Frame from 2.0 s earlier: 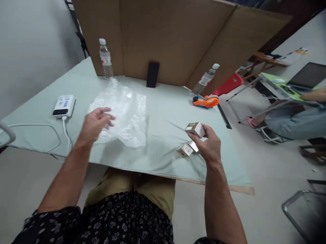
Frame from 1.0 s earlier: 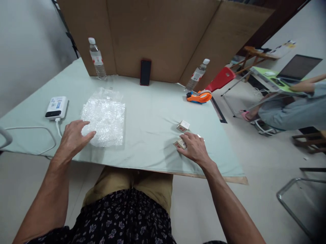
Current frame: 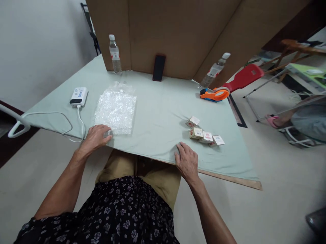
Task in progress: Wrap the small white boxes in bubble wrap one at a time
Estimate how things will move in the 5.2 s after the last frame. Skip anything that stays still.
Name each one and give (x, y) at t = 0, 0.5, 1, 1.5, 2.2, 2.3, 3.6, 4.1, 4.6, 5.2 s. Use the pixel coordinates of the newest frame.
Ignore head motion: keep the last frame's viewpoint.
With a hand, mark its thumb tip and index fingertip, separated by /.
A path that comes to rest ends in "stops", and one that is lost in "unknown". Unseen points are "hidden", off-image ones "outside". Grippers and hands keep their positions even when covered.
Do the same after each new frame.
small white box with red logo: (193, 122) (193, 122) (193, 122) (193, 122) (193, 122) (194, 123) (160, 130) stops
clear bubble wrap sheet: (116, 113) (116, 113) (116, 113) (120, 113) (160, 128) (160, 128) (160, 128) (158, 126) (160, 123) (160, 122)
left hand: (109, 135)/(111, 131) (117, 128)/(119, 122) (110, 129)/(113, 121) (106, 124)/(112, 123) (148, 142)/(159, 139) (146, 142)/(156, 137) (145, 142)/(149, 142) (150, 139)/(151, 140) (155, 129)/(155, 129) (158, 126)/(156, 128)
right hand: (177, 152)/(176, 145) (161, 122)/(164, 115) (146, 147)/(143, 148) (136, 107)/(136, 112) (195, 123)/(197, 122) (194, 123)/(200, 119) (161, 126)/(160, 126) (159, 132)/(158, 126) (162, 134)/(163, 127) (164, 128)/(165, 131)

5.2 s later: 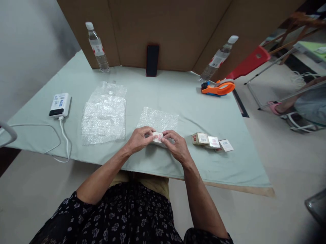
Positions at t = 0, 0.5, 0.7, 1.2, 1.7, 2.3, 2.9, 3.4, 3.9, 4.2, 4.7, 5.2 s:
clear bubble wrap sheet: (158, 127) (159, 130) (159, 127) (159, 126) (158, 126) (164, 124) (165, 130) (164, 130) (161, 126) (160, 125) (161, 126) (162, 126)
left hand: (155, 136)/(152, 140) (154, 137)/(151, 138) (155, 136)/(152, 138) (142, 134)/(145, 129) (141, 135)/(136, 134) (151, 136)/(150, 136) (156, 140)/(155, 142) (156, 142)/(156, 142) (156, 141)/(156, 141) (153, 143)/(159, 132) (156, 140)/(159, 132) (156, 141)/(161, 136)
right hand: (162, 139)/(164, 142) (173, 135)/(172, 136) (160, 145)/(156, 142) (151, 141)/(150, 138) (149, 141)/(150, 139) (154, 142)/(153, 130) (173, 145)/(173, 137) (168, 141)/(178, 132) (159, 139)/(163, 129) (160, 144)/(157, 130) (161, 147)/(156, 129) (159, 126)/(163, 124)

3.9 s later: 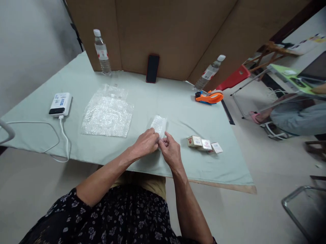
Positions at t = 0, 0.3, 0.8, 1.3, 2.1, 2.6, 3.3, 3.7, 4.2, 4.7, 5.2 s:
clear bubble wrap sheet: (159, 129) (157, 128) (157, 129) (159, 129) (160, 144) (157, 143) (156, 142) (157, 141) (155, 143) (155, 142) (160, 138)
left hand: (156, 143)/(156, 143) (154, 145)/(159, 134) (156, 141)/(158, 134) (156, 143)/(161, 138) (154, 143)/(156, 138) (156, 147)/(158, 137) (159, 144)/(156, 130) (158, 143)/(159, 135) (156, 139)/(157, 137) (154, 138)/(156, 136) (150, 141)/(149, 132)
right hand: (160, 140)/(162, 131) (160, 145)/(158, 132) (161, 147)/(157, 131) (159, 129)/(162, 127) (160, 144)/(157, 141) (159, 138)/(158, 141) (160, 137)/(159, 141) (158, 130)/(158, 131) (158, 140)/(154, 139) (154, 148)/(152, 138) (161, 142)/(159, 134)

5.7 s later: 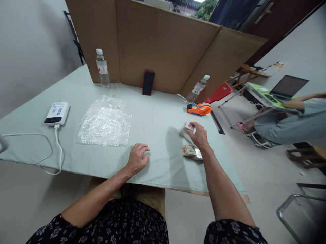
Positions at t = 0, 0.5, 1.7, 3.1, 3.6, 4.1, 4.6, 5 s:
small white box with red logo: (189, 150) (187, 150) (170, 156) (135, 161) (149, 150) (145, 149) stops
clear bubble wrap sheet: (105, 126) (105, 126) (127, 132) (142, 145) (142, 145) (142, 145) (143, 143) (146, 139)
left hand: (146, 154)/(150, 152) (147, 154)/(150, 153) (103, 151)/(104, 151) (137, 157)/(135, 151) (130, 170)/(136, 158) (131, 167)/(136, 163) (132, 162)/(134, 164) (139, 151)/(140, 146)
right hand: (186, 130)/(188, 124) (186, 151)/(185, 138) (148, 145)/(145, 145) (140, 174)/(142, 153) (148, 155)/(149, 143) (144, 154)/(144, 144) (145, 154)/(145, 144) (150, 151)/(149, 153)

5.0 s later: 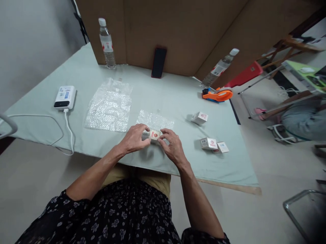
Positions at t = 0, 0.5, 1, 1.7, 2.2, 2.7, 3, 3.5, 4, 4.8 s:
small white box with red logo: (155, 136) (155, 136) (154, 140) (153, 140) (150, 140) (151, 141) (151, 140) (156, 141) (156, 141) (156, 138)
clear bubble wrap sheet: (155, 126) (156, 126) (154, 128) (152, 128) (152, 131) (155, 131) (162, 129) (163, 135) (160, 133) (152, 128)
left hand: (147, 138)/(149, 134) (154, 136)/(152, 139) (152, 140)/(149, 143) (153, 140)/(151, 139) (136, 138)/(137, 133) (137, 138)/(134, 139) (148, 138)/(146, 138) (151, 141)/(152, 143) stops
right hand: (158, 139)/(158, 141) (158, 138)/(159, 140) (157, 141)/(158, 144) (154, 148)/(149, 145) (151, 143)/(148, 143) (151, 142)/(149, 143) (152, 145)/(149, 145) (171, 145)/(170, 141) (162, 143)/(170, 134) (156, 147)/(156, 130)

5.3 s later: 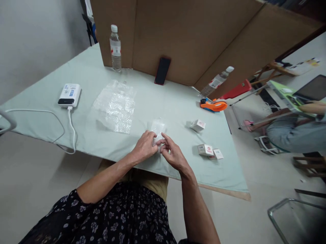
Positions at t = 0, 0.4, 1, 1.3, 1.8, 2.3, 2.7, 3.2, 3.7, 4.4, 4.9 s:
small white box with red logo: (158, 140) (158, 142) (158, 144) (158, 145) (157, 146) (156, 141) (156, 142) (157, 141) (156, 143) (156, 140) (157, 139)
clear bubble wrap sheet: (158, 132) (159, 133) (159, 134) (160, 138) (157, 146) (157, 140) (156, 141) (157, 140) (156, 142) (156, 140) (158, 139)
left hand: (156, 144)/(156, 138) (156, 145)/(158, 136) (155, 146)/(160, 140) (155, 146)/(158, 140) (152, 146)/(155, 140) (153, 148)/(157, 134) (157, 146)/(157, 131) (157, 145)/(156, 130) (157, 143)/(158, 136) (155, 139)/(155, 133) (155, 143)/(158, 133)
right hand: (162, 148)/(160, 133) (163, 139)/(161, 136) unknown

